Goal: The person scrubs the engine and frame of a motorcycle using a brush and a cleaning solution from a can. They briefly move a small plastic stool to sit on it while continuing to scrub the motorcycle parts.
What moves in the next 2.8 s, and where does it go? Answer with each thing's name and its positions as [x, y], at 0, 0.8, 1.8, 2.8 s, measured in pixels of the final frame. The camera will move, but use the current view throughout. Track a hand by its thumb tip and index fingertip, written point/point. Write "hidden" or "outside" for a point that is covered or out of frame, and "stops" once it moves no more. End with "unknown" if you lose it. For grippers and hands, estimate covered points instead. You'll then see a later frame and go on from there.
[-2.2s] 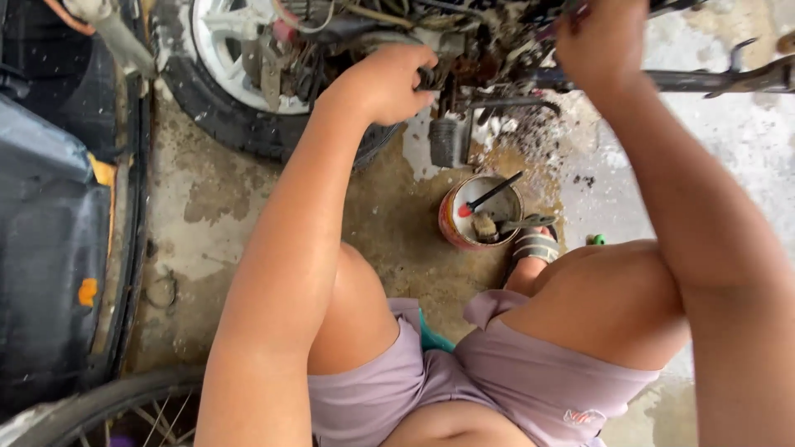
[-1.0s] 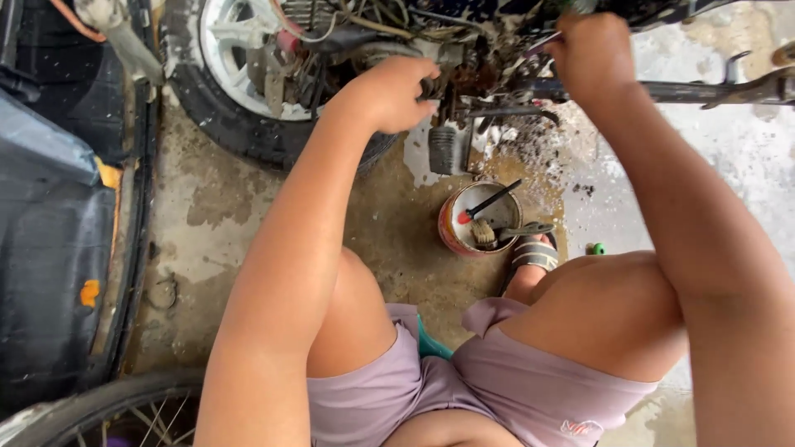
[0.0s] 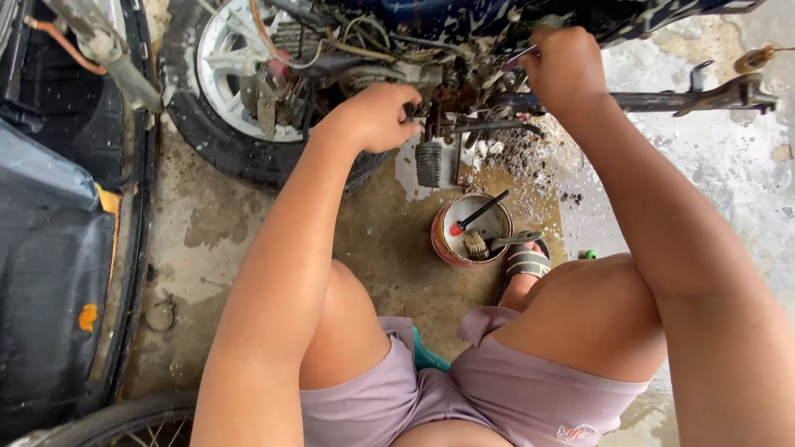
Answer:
purple and white toothbrush: [517, 60] [518, 54] [532, 55] [533, 57]
left hand: [418, 123]/[418, 96] [428, 123]/[427, 95] [477, 95]/[481, 71] [450, 94]/[453, 72]
right hand: [525, 54]/[538, 56] [531, 55]/[551, 62] [540, 59]/[551, 61] [554, 54]/[574, 47]

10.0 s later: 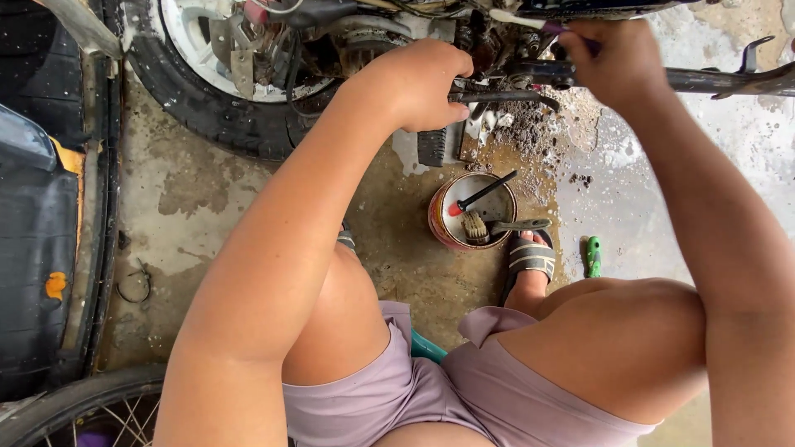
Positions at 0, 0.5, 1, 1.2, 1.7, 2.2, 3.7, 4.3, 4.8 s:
purple and white toothbrush: [551, 27] [569, 35] [555, 40] [521, 27] [542, 23] [564, 17] [588, 38] [591, 31] [580, 38]
left hand: [462, 108]/[467, 65] [446, 104]/[452, 56] [449, 108]/[454, 60] [441, 83]/[442, 34] [420, 96]/[428, 39] [419, 109]/[428, 50] [416, 112]/[419, 58] [440, 114]/[445, 62] [435, 116]/[439, 65]
right hand: [570, 37]/[565, 36] [580, 46]/[576, 47] [563, 50]/[593, 61] [560, 44]/[568, 51] outside/[549, 16] [560, 18]/[609, 32] [600, 33]/[615, 53] [597, 34]/[631, 46] [622, 53]/[617, 67]

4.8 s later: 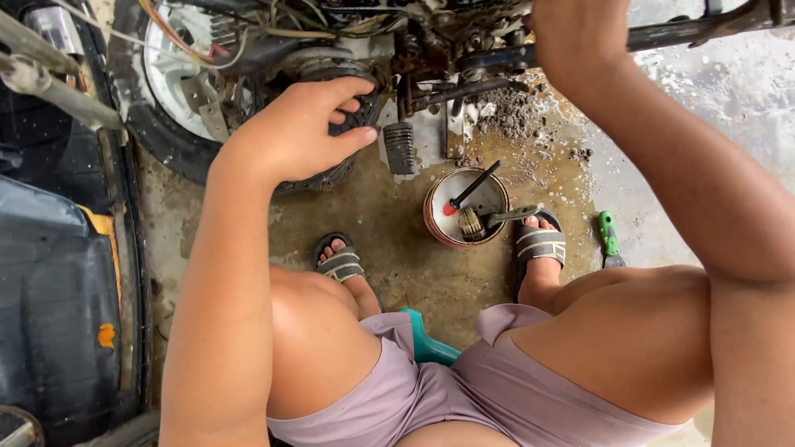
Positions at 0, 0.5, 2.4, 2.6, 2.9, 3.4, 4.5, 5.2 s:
purple and white toothbrush: [525, 21] hidden hidden hidden [535, 55] [484, 77] [464, 48] [451, 49]
left hand: [368, 134]/[370, 84] [376, 132]/[379, 83] [374, 131]/[378, 78] [362, 132]/[367, 79] [368, 136]/[371, 90] [480, 90]/[465, 105] [445, 59]/[447, 53] [434, 58]/[439, 52]
right hand: [570, 26]/[569, 41] [537, 44]/[550, 61] [552, 27]/[534, 3] unknown

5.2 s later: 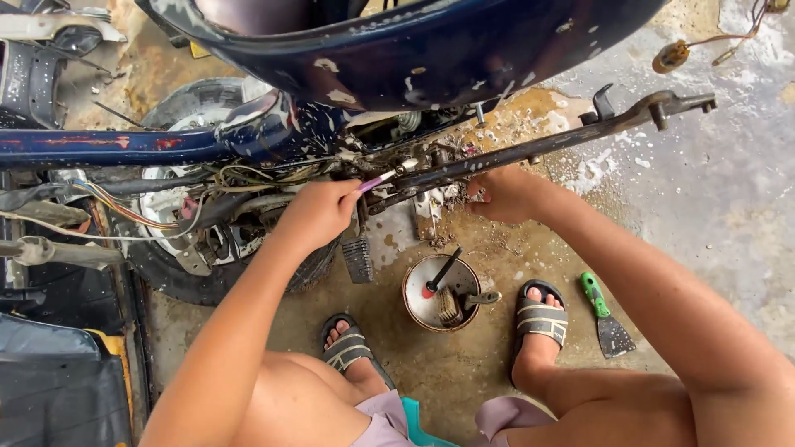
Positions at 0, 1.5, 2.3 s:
black-handled brush with red head: [441, 272] [441, 272] [427, 299]
right hand: [467, 207]/[469, 195] [463, 260]/[472, 240] [425, 311]/[424, 303]

